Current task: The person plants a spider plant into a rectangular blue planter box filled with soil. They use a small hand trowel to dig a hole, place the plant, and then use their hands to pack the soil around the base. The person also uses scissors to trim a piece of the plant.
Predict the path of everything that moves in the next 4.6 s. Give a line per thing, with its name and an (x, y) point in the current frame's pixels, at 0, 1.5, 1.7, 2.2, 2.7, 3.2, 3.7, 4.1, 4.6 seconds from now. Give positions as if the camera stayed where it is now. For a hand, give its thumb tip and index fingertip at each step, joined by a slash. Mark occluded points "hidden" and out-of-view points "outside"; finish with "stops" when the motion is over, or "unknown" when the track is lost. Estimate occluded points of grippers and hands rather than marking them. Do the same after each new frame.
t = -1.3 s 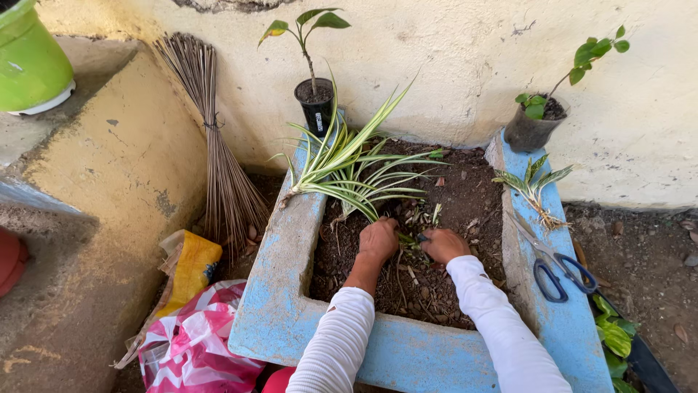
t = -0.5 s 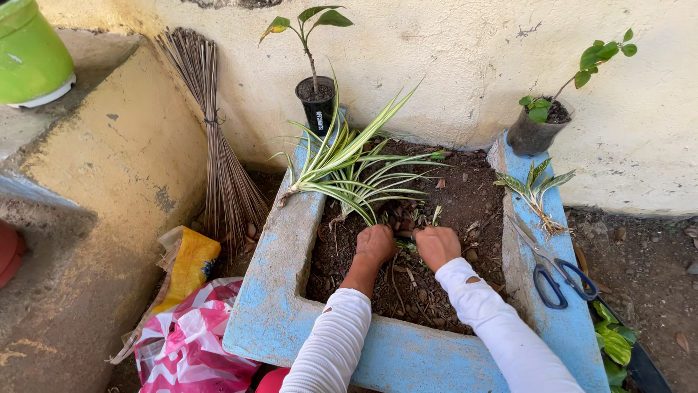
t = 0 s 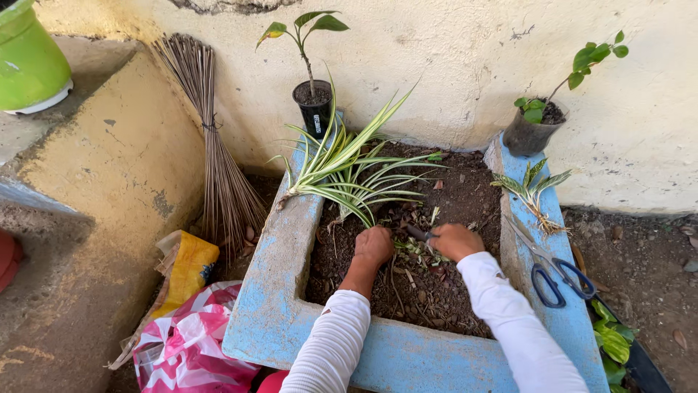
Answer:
smaller spider plant with thin striped leaves: (365, 189) (365, 189) (365, 189) (367, 183) (369, 181) (372, 182) (388, 170) (414, 174) (420, 182)
left hand: (384, 238)/(385, 239) (383, 232)/(381, 233) (395, 214)/(395, 206) (343, 206)/(338, 200) (352, 205)/(334, 203) (359, 206)/(347, 203) (386, 195)/(380, 193) (408, 205)/(406, 203) (404, 208)/(403, 203)
right hand: (429, 243)/(431, 241) (416, 245)/(417, 236) (422, 237)/(424, 234) (433, 244)/(431, 246) (421, 241)/(426, 234) (421, 240)/(426, 231) (422, 236)/(430, 228) (424, 241)/(429, 237) (430, 233)/(438, 226)

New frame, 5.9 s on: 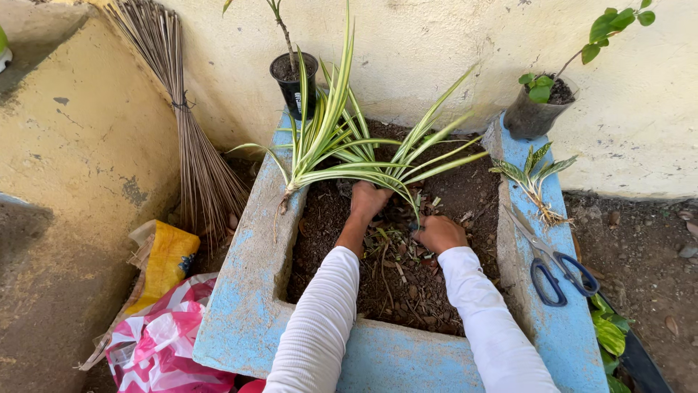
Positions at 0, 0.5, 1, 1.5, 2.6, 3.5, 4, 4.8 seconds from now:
small hand trowel with dark teal handle: (414, 226) (420, 218) (425, 220) (431, 221) (432, 249) (424, 242) (437, 237) (434, 223)
smaller spider plant with thin striped leaves: (407, 167) (408, 177) (413, 196) (416, 191) (411, 189) (411, 189) (411, 190) (412, 195)
left hand: (393, 191)/(382, 199) (395, 196)/(393, 191) (396, 200)/(397, 197) (405, 205)/(396, 192) (399, 197)/(393, 196) (399, 200)/(394, 195) (401, 202)/(392, 195) (399, 201)/(396, 185)
right hand: (413, 236)/(419, 226) (420, 225)/(427, 220) (421, 212)/(426, 228) (442, 225)/(448, 229) (439, 261)/(447, 254) (424, 252)/(435, 253) (439, 249)/(447, 241) (436, 223)/(440, 216)

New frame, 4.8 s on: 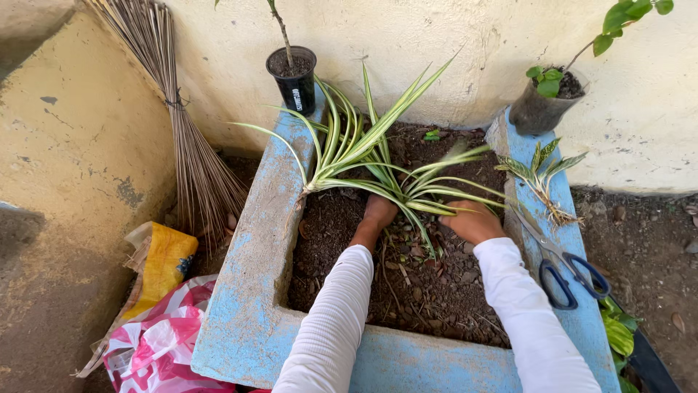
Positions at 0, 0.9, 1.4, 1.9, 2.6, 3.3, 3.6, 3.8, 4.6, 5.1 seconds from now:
small hand trowel with dark teal handle: (438, 219) (436, 214) (440, 222) (454, 215) (466, 255) (420, 248) (409, 242) (405, 233) (413, 242) (409, 240)
large spider plant with yellow-striped leaves: (340, 163) (340, 163) (340, 163) (340, 163) (347, 175) (358, 171) (379, 158) (377, 181) (379, 192) (384, 191)
smaller spider plant with thin striped leaves: (416, 191) (417, 192) (418, 192) (423, 203) stops
left hand: (402, 196)/(398, 180) (403, 202)/(398, 195) (401, 204)/(396, 195) (390, 205)/(389, 196) (340, 187)/(335, 186) (339, 193)/(326, 188) (376, 187)/(369, 183) (386, 189)/(377, 173) (382, 211)/(380, 199) (388, 212)/(386, 201)
right hand: (440, 220)/(444, 212) (443, 216)/(451, 214) (443, 219)/(452, 226) (467, 220)/(471, 225) (494, 276)/(502, 269) (421, 260)/(429, 247) (413, 256)/(417, 238) (404, 244)/(412, 233) (418, 255)/(415, 238) (419, 252)/(418, 239)

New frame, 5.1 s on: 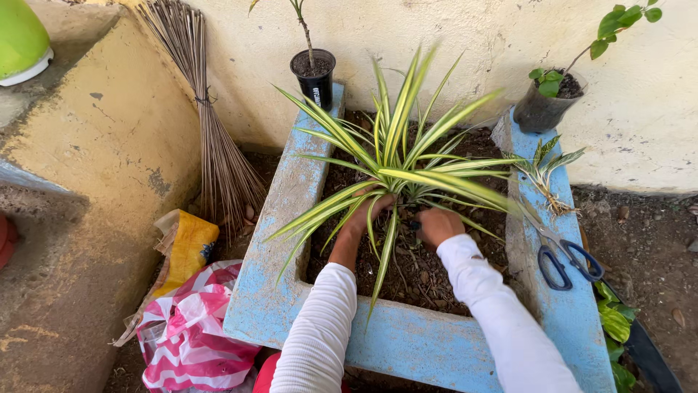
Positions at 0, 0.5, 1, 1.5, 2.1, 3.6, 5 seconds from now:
small hand trowel with dark teal handle: (414, 224) (422, 220) (416, 224) hidden hidden (430, 245) (432, 240)
large spider plant with yellow-striped leaves: (393, 171) (393, 175) (389, 180) (400, 180) (408, 193) (417, 189) (426, 190)
left hand: (395, 196)/(394, 187) (397, 195)/(388, 186) (396, 199)/(389, 193) (403, 203)/(400, 187) (401, 201)/(407, 200) (411, 212)/(407, 205) (426, 216)/(423, 194)
right hand: (423, 234)/(422, 223) (422, 227)/(429, 218) (427, 230)/(422, 221) (425, 224)/(433, 227) (430, 225)/(431, 224) (432, 258)/(431, 242) (448, 248)/(440, 246)

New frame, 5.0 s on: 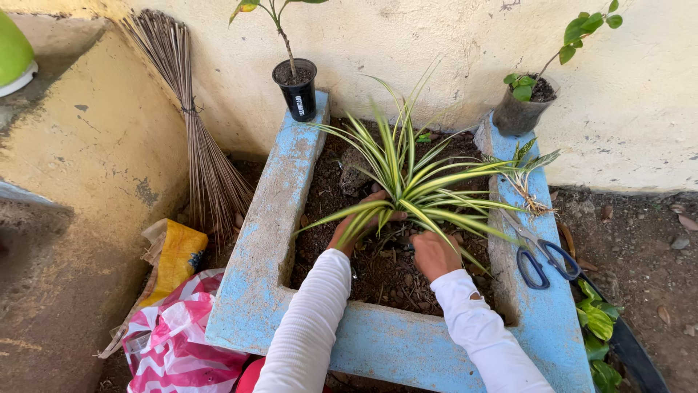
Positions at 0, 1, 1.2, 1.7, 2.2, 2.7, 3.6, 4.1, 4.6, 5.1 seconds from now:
small hand trowel with dark teal handle: (410, 242) (397, 241) (401, 247) (399, 244) (438, 252) (445, 233) hidden hidden (447, 233) (424, 268)
left hand: (403, 219)/(401, 197) (393, 217)/(390, 204) (392, 218)/(389, 200) (377, 204)/(378, 187) (382, 219)/(373, 189) (387, 220)/(376, 183) (387, 211)/(394, 182) (383, 209)/(389, 186) (380, 217)/(380, 189) (389, 248)/(387, 233)
right hand: (426, 249)/(418, 247) (397, 247)/(405, 243) (412, 256)/(407, 249) (403, 252)/(410, 247) (436, 254)/(440, 269) (444, 239)/(453, 243) (437, 209)/(444, 205) (438, 212)/(444, 213) (447, 242)/(453, 231) (438, 280)/(427, 267)

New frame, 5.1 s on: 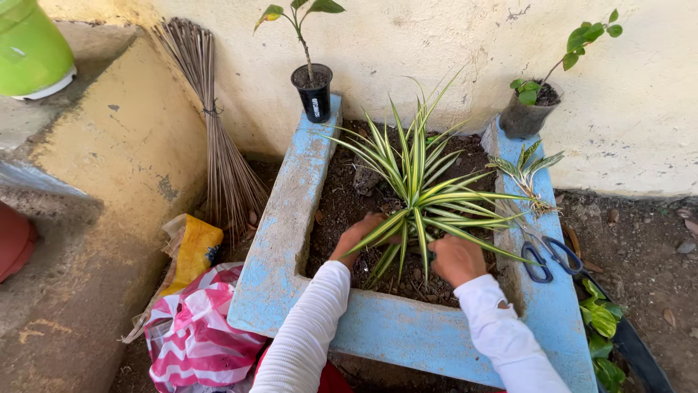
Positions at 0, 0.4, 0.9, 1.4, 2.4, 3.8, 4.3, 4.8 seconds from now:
small hand trowel with dark teal handle: (430, 253) (419, 246) hidden hidden (444, 170) (397, 203) (390, 181) (385, 175)
dark clod of soil: (366, 178) (366, 178) (366, 178) (366, 178) (362, 171) (356, 188) stops
left hand: (396, 239)/(395, 225) (399, 216)/(397, 216) (394, 220)/(387, 216) (355, 205)/(359, 193) (380, 184)/(356, 168) (367, 204)/(352, 168) (355, 204)/(350, 170) (355, 202)/(351, 169)
right hand: (442, 264)/(432, 252) (423, 255)/(426, 249) (403, 248)/(402, 248) (393, 260)/(398, 262) (451, 189)/(442, 190) (396, 229)/(405, 215) (388, 215)/(392, 205) (381, 214)/(388, 204)

